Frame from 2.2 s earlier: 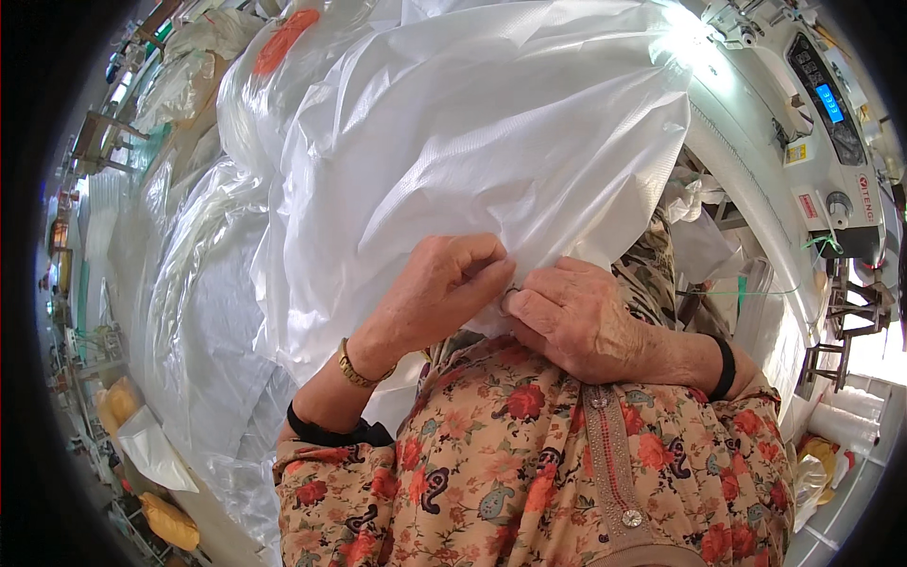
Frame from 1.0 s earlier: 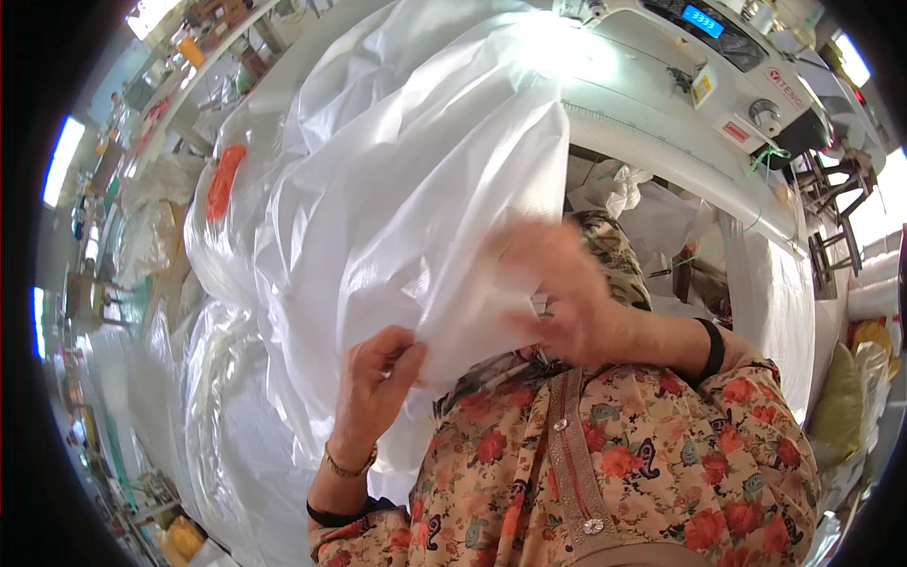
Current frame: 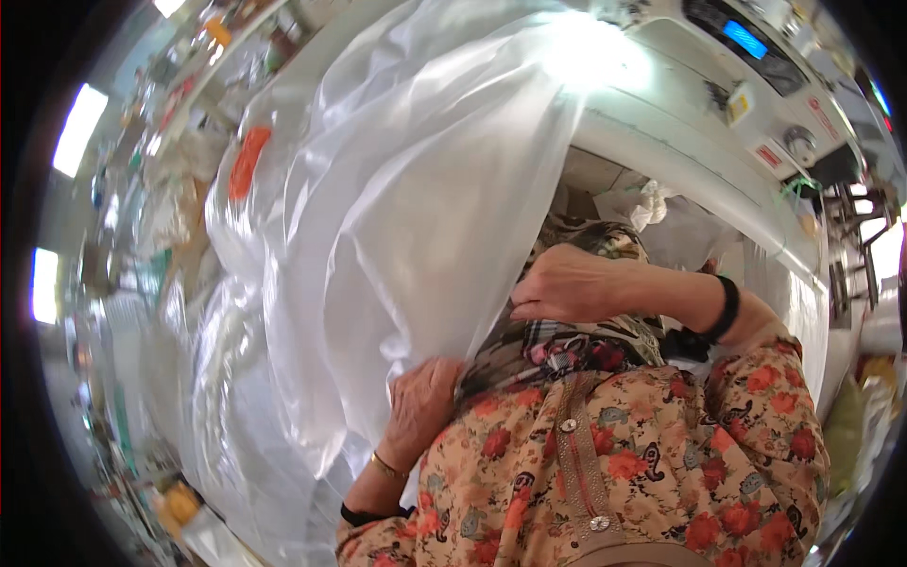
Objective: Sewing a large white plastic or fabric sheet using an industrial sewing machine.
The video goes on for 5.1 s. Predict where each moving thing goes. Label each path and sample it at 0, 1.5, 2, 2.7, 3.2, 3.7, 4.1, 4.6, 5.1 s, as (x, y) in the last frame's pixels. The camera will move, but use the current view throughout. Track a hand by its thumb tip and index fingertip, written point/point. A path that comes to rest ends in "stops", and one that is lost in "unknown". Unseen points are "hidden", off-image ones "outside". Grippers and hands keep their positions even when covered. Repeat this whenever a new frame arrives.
large white woven plastic sheet: (404, 227) (401, 287) (399, 289) (424, 221) (441, 168) (427, 157) (442, 153) (459, 138) (455, 126)
left hand: (457, 375)/(457, 368) (482, 373)/(473, 352) (479, 364)/(476, 354) (488, 365)/(470, 340) (461, 350)/(467, 330) (448, 347)/(453, 331) (462, 362)/(471, 348) (503, 363)/(512, 352) (507, 313)/(497, 318)
right hand: (540, 322)/(539, 307) (490, 348)/(493, 332) (493, 356)/(504, 342) (478, 333)/(493, 311) (501, 286)/(525, 257) (537, 182)/(558, 158) (565, 124)/(578, 95) (569, 97)/(592, 79) (572, 94)/(598, 82)

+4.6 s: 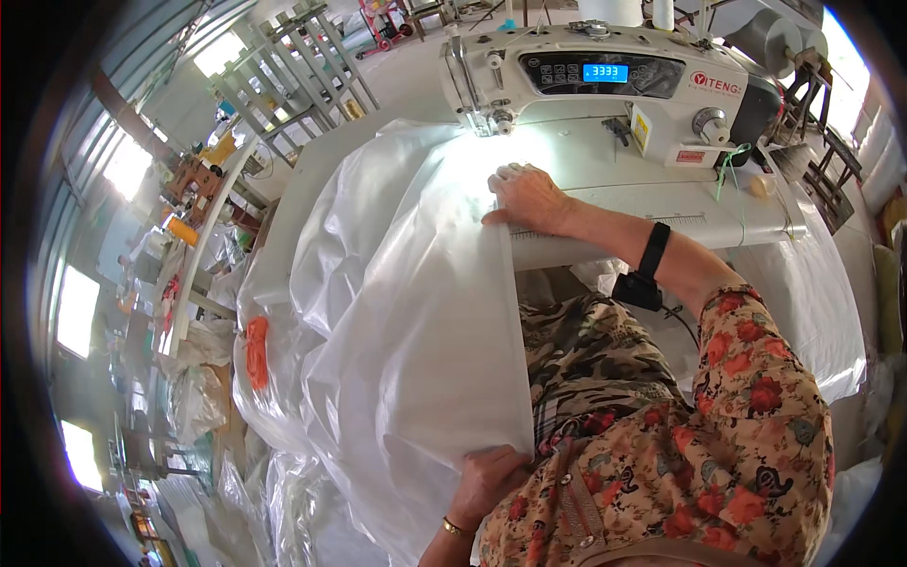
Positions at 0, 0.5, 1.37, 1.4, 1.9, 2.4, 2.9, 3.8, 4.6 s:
large white woven plastic sheet: (411, 312) (403, 304) (408, 302) (407, 300) (407, 290) (403, 287) (406, 278) (395, 281) (372, 259)
left hand: (526, 469)/(528, 458) (510, 432)/(503, 440) (531, 374)/(531, 371) (532, 372)/(530, 369) (516, 361)/(516, 354) (512, 360)/(514, 351) (508, 340)/(508, 338) (506, 324)/(504, 314) (470, 323)/(471, 307)
right hand: (485, 221)/(497, 190) (485, 218)/(504, 189) (453, 337)/(455, 330) (458, 345)/(459, 337) (518, 210)/(508, 203) (494, 210)/(492, 200) (496, 220)/(502, 197) (495, 334)/(494, 323) (501, 309)/(501, 307)

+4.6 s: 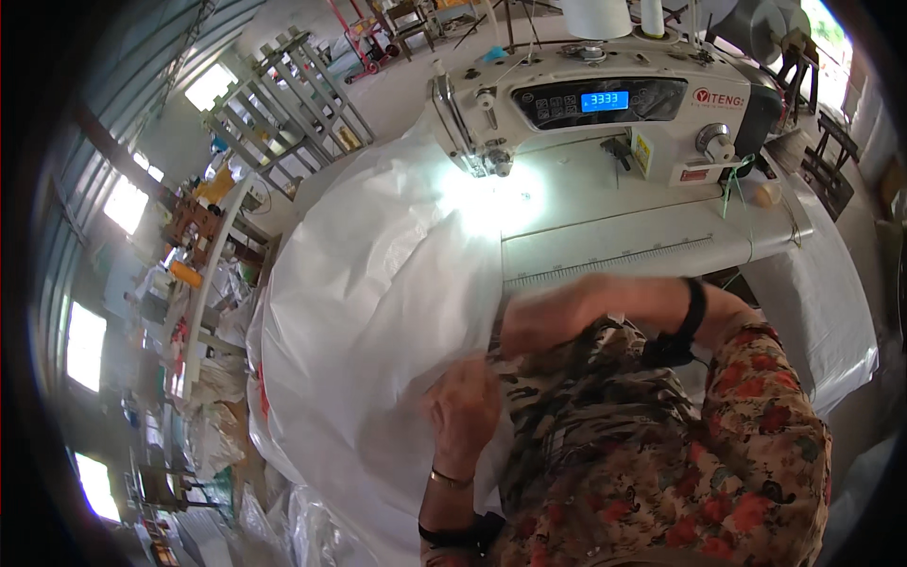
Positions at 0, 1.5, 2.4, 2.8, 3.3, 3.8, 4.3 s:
large white woven plastic sheet: (380, 312) (370, 305) (373, 290) (369, 292) (367, 295) (363, 296) (358, 298)
left hand: (484, 371)/(484, 355) (510, 250)/(510, 252) (497, 244)/(497, 239) (490, 239)/(488, 229) (495, 232)/(488, 230) (502, 217)/(490, 222) (450, 221)/(448, 201)
right hand: (514, 351)/(514, 347) (522, 240)/(505, 224) (516, 229)/(503, 218) (516, 241)/(512, 230) (517, 244)/(508, 228) (518, 239)/(513, 225) (530, 238)/(522, 221)

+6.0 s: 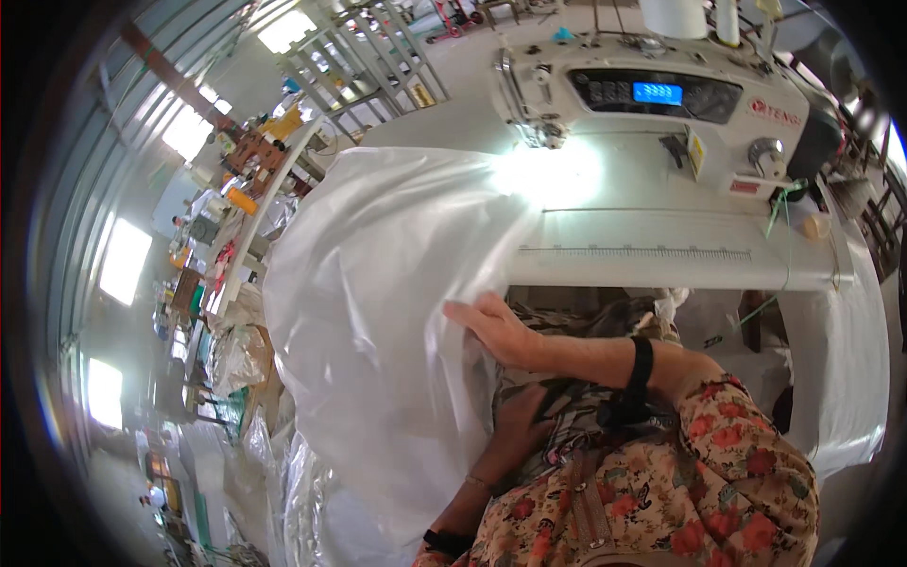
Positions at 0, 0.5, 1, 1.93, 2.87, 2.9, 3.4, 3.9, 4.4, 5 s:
large white woven plastic sheet: (383, 312) (310, 310) (240, 307) (262, 298) (422, 316) (415, 320) (409, 335) (421, 342) (435, 330) (452, 334)
left hand: (552, 423)/(545, 394) (444, 463)/(434, 448) (405, 483)/(397, 468) (368, 439)/(365, 421) (489, 313)/(487, 289) (475, 312)/(474, 289) (469, 342)/(453, 313) (442, 408)/(419, 392) (515, 375)/(493, 370) (408, 284)/(413, 299)
right hand: (448, 311)/(467, 336) (466, 355)/(474, 335) (370, 296)/(367, 268) (443, 360)/(435, 352) (530, 402)/(529, 397) (536, 410)/(537, 405) (562, 407)/(543, 396) (519, 351)/(510, 338) (487, 415)/(484, 406) (545, 183)/(550, 182)

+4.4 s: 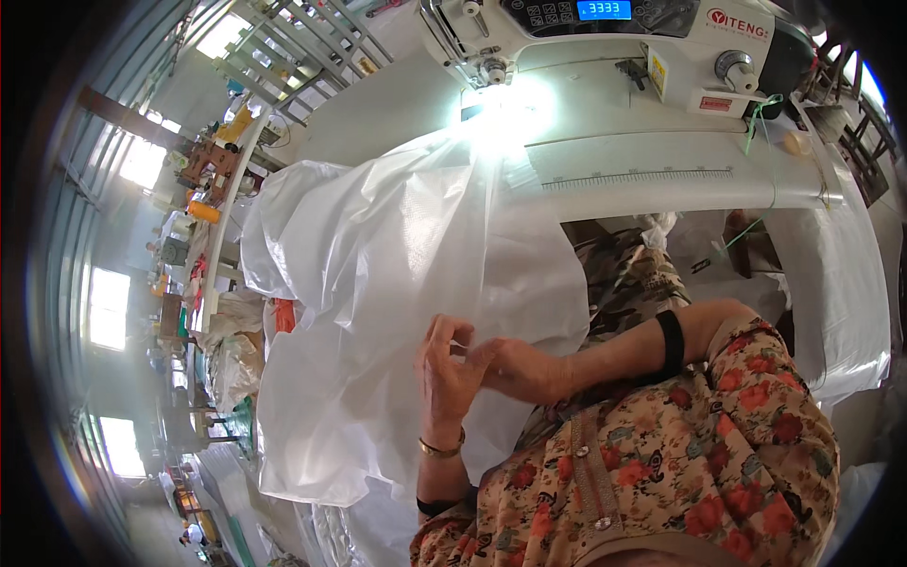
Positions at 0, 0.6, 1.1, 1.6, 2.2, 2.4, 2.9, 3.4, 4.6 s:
large white woven plastic sheet: (404, 298) (420, 298) (416, 304) (419, 309) (410, 311) (411, 309) (415, 305) (414, 299) (413, 312)
left hand: (495, 332)/(471, 330) (360, 254)/(370, 269) (357, 254)/(368, 269) (373, 270)/(383, 286) (478, 317)/(473, 307) (480, 319)/(473, 310) (502, 333)/(503, 329) (489, 319)/(499, 322) (526, 316)/(524, 319)
right hand: (474, 378)/(471, 369) (498, 123)/(504, 122) (488, 197)/(488, 201) (490, 289)/(487, 302) (531, 331)/(530, 338) (537, 343)/(541, 347) (519, 373)/(523, 358) (505, 374)/(503, 364) (547, 336)/(557, 331)

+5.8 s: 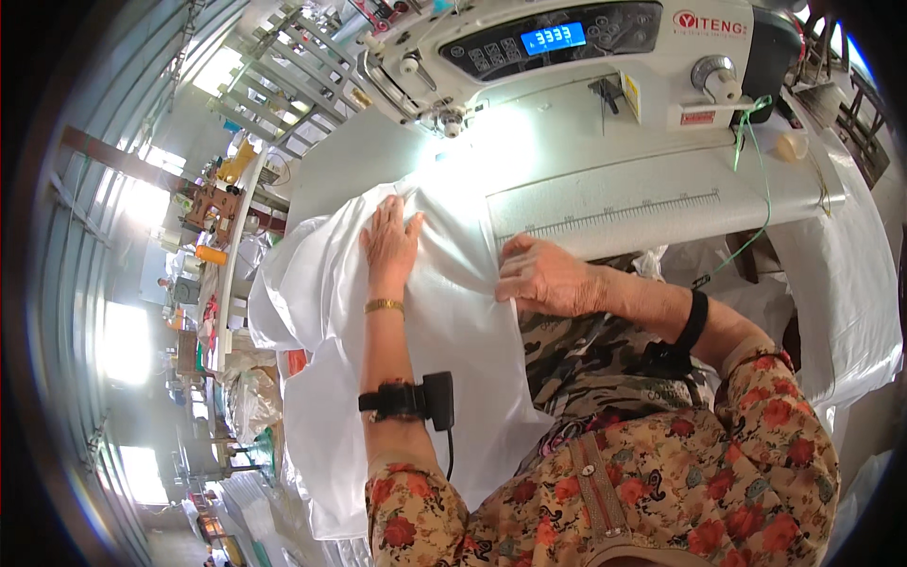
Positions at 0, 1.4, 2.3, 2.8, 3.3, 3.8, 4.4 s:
large white woven plastic sheet: (418, 340) (366, 329) (379, 317) (382, 315) (383, 312) stops
left hand: (416, 217)/(397, 198) (467, 195)/(469, 200) (482, 200)/(478, 188) (482, 200)/(478, 182) (479, 190)/(478, 191) (485, 192)/(480, 189) (483, 188)/(479, 179)
right hand: (512, 306)/(506, 297) (484, 270)/(474, 259) (478, 167)/(482, 166) (483, 166)/(483, 160) (485, 162)/(482, 157) (502, 169)/(503, 166) (500, 168)/(509, 166)

